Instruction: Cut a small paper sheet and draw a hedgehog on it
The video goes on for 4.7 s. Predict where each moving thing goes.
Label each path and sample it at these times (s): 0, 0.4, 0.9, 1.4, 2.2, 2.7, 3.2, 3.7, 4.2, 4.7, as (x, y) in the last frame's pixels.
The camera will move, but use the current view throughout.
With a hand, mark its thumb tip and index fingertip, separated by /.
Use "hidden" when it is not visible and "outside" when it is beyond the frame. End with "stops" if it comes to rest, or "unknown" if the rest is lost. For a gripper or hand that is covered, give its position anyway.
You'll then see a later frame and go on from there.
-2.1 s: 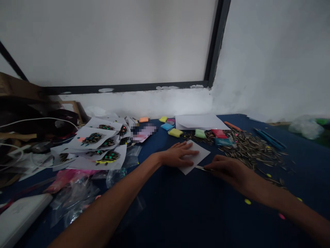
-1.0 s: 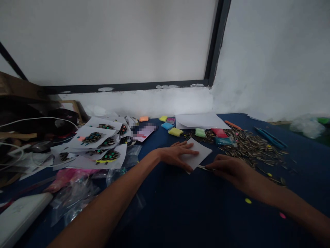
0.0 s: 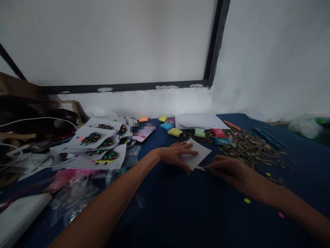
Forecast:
left hand: (192, 174)/(198, 153) (193, 174)/(198, 153) (195, 165)/(199, 153) (194, 174)/(200, 156) stops

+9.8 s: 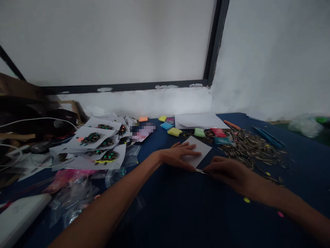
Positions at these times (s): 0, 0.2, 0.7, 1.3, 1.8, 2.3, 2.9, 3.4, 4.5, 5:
thin metal cutting blade: (202, 171) (201, 171) (202, 171) (202, 171) (202, 172) (201, 171) (202, 172) (201, 173) (218, 153) (218, 152)
right hand: (209, 172)/(203, 176) (210, 172)/(202, 175) (210, 172)/(202, 174) (210, 174)/(203, 176) (210, 173)/(203, 177) (209, 173)/(202, 176) (210, 174)/(202, 175) (210, 174)/(203, 177) (226, 156)/(218, 155) (225, 155)/(218, 154)

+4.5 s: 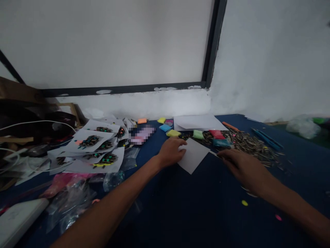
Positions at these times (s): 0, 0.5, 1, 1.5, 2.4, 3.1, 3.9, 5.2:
thin metal cutting blade: (216, 155) (216, 154) (216, 153) (217, 152) (214, 157) (217, 157) (232, 152) (271, 165)
small white paper sheet: (192, 156) (192, 156) (192, 155) (187, 157) (188, 156) (188, 158) (183, 155) (190, 157)
small white paper sheet: hidden hidden hidden hidden (198, 163) (196, 162) (194, 162) (198, 149)
left hand: (185, 150)/(187, 146) (182, 150)/(177, 149) (182, 149)/(180, 149) (177, 149)/(179, 147) (176, 150)/(180, 149) (175, 149)/(180, 148) (175, 143)/(180, 140) (182, 139)/(185, 135)
right hand: (224, 158)/(216, 157) (223, 158)/(216, 156) (224, 158)/(216, 155) (224, 158)/(216, 156) (221, 162)/(214, 160) (224, 161)/(216, 159) (241, 156)/(232, 155) (202, 147)/(205, 152)

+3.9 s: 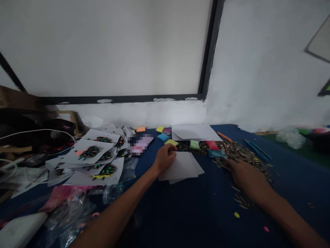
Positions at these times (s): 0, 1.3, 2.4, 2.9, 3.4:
thin metal cutting blade: (225, 163) (256, 178) (256, 178) hidden hidden
small white paper sheet: (179, 166) (186, 168) stops
small white paper sheet: (190, 173) (193, 160) (208, 137) (189, 131) (186, 131)
left hand: (172, 154)/(176, 151) (178, 150)/(182, 147) (176, 158)/(178, 153) (174, 157)/(179, 156) (174, 157)/(180, 156)
right hand: (233, 167)/(225, 166) (197, 159)/(200, 164) (221, 139)/(212, 138) (201, 135)/(201, 128) (189, 137)/(189, 132)

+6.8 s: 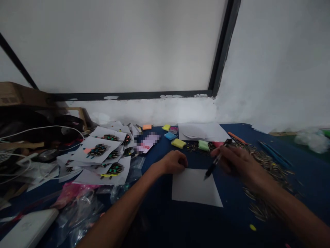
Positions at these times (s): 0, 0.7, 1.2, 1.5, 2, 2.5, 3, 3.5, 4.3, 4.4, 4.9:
small white paper sheet: (195, 187) (190, 187) stops
black pen: (216, 161) (189, 169) (192, 167) stops
right hand: (218, 146)/(213, 158) (188, 162)/(183, 171) (185, 163)/(185, 174) (182, 165)/(187, 178) (182, 168)/(183, 181) (181, 168)/(183, 181) (180, 169)/(182, 183) stops

